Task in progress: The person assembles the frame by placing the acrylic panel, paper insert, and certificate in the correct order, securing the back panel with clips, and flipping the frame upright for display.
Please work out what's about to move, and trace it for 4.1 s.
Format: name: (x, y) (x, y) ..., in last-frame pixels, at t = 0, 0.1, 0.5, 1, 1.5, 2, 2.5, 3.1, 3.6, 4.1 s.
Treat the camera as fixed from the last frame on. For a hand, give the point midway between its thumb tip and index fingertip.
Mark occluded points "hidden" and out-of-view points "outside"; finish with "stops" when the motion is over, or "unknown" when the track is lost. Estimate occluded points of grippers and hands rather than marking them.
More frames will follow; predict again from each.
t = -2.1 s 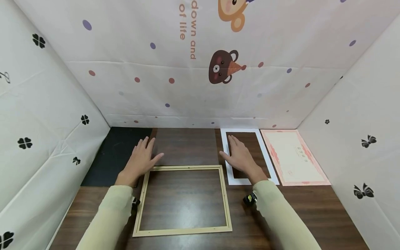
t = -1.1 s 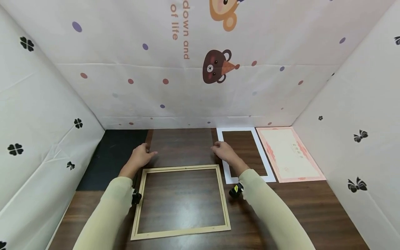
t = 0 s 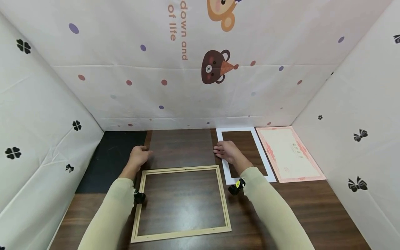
clear acrylic panel: (181, 147) (181, 147) (181, 147) (182, 147) (183, 148) (183, 151) (184, 160) (185, 168) (184, 176) (183, 183)
left hand: (148, 150) (147, 149) (147, 150) (148, 148) (149, 147) (148, 154) (148, 162) (148, 164) (147, 172) (147, 174)
right hand: (219, 144) (219, 144) (215, 146) (213, 143) (216, 143) (220, 149) (220, 152) (221, 160) (221, 163) (220, 169)

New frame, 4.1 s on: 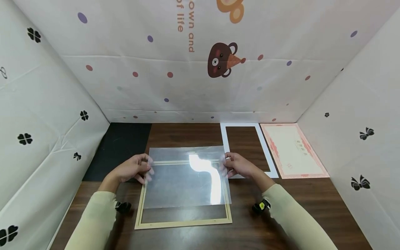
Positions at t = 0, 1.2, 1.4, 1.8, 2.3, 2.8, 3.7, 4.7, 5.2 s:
clear acrylic panel: (187, 176) (185, 192) (184, 192) (184, 192) (184, 192) (184, 192) (185, 188) (187, 172) (187, 167)
wooden picture frame: (184, 192) (184, 192) (184, 192) (184, 192) (184, 192) (184, 192) (185, 188) (187, 172) (187, 167)
left hand: (151, 166) (147, 182) (150, 181) (149, 180) (148, 178) (146, 179) (147, 176) (151, 161) (153, 157)
right hand: (224, 164) (226, 180) (225, 181) (224, 180) (224, 180) (224, 181) (222, 174) (223, 162) (225, 158)

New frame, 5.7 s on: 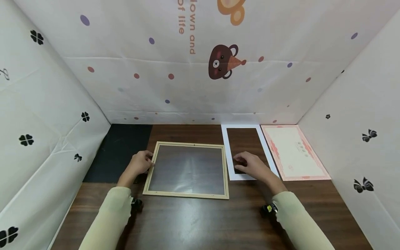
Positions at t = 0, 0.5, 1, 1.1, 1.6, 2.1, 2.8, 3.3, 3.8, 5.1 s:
white paper mat insert: (248, 151) (248, 151) (248, 151) (248, 151) (248, 151) (250, 151) (252, 146) (245, 144) (226, 149) (202, 163)
right hand: (236, 163) (255, 172) (264, 177) (264, 178) (265, 178) (264, 179) (263, 180) (257, 177) (250, 179) (233, 177)

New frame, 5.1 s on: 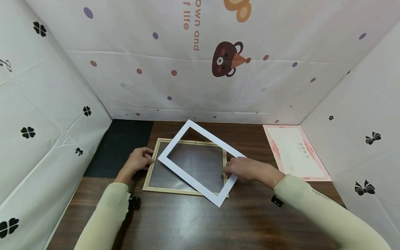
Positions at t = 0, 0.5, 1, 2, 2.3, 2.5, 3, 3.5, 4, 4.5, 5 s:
white paper mat insert: (203, 161) (199, 170) (193, 169) (190, 167) (190, 167) (190, 168) (190, 168) (190, 168) (190, 165) stops
right hand: (234, 176) (231, 175) (224, 170) (227, 158) (231, 155) (231, 156) (229, 156) (228, 157) (226, 151) stops

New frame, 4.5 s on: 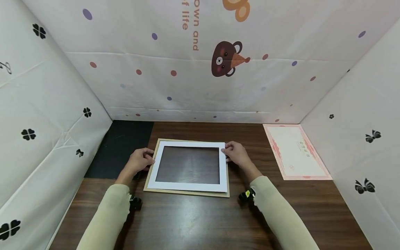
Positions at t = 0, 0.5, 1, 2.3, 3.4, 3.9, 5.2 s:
clear acrylic panel: (189, 167) (189, 167) (189, 167) (190, 167) (208, 161) stops
wooden picture frame: (189, 167) (189, 167) (189, 167) (190, 167) (208, 161) stops
white paper mat insert: (189, 165) (188, 165) (189, 166) (190, 166) (208, 161) stops
left hand: (154, 158) (154, 157) (154, 158) (154, 158) (175, 151) (176, 151) (172, 158)
right hand: (225, 150) (224, 150) (224, 152) (227, 152) (248, 156) (252, 156) (303, 158)

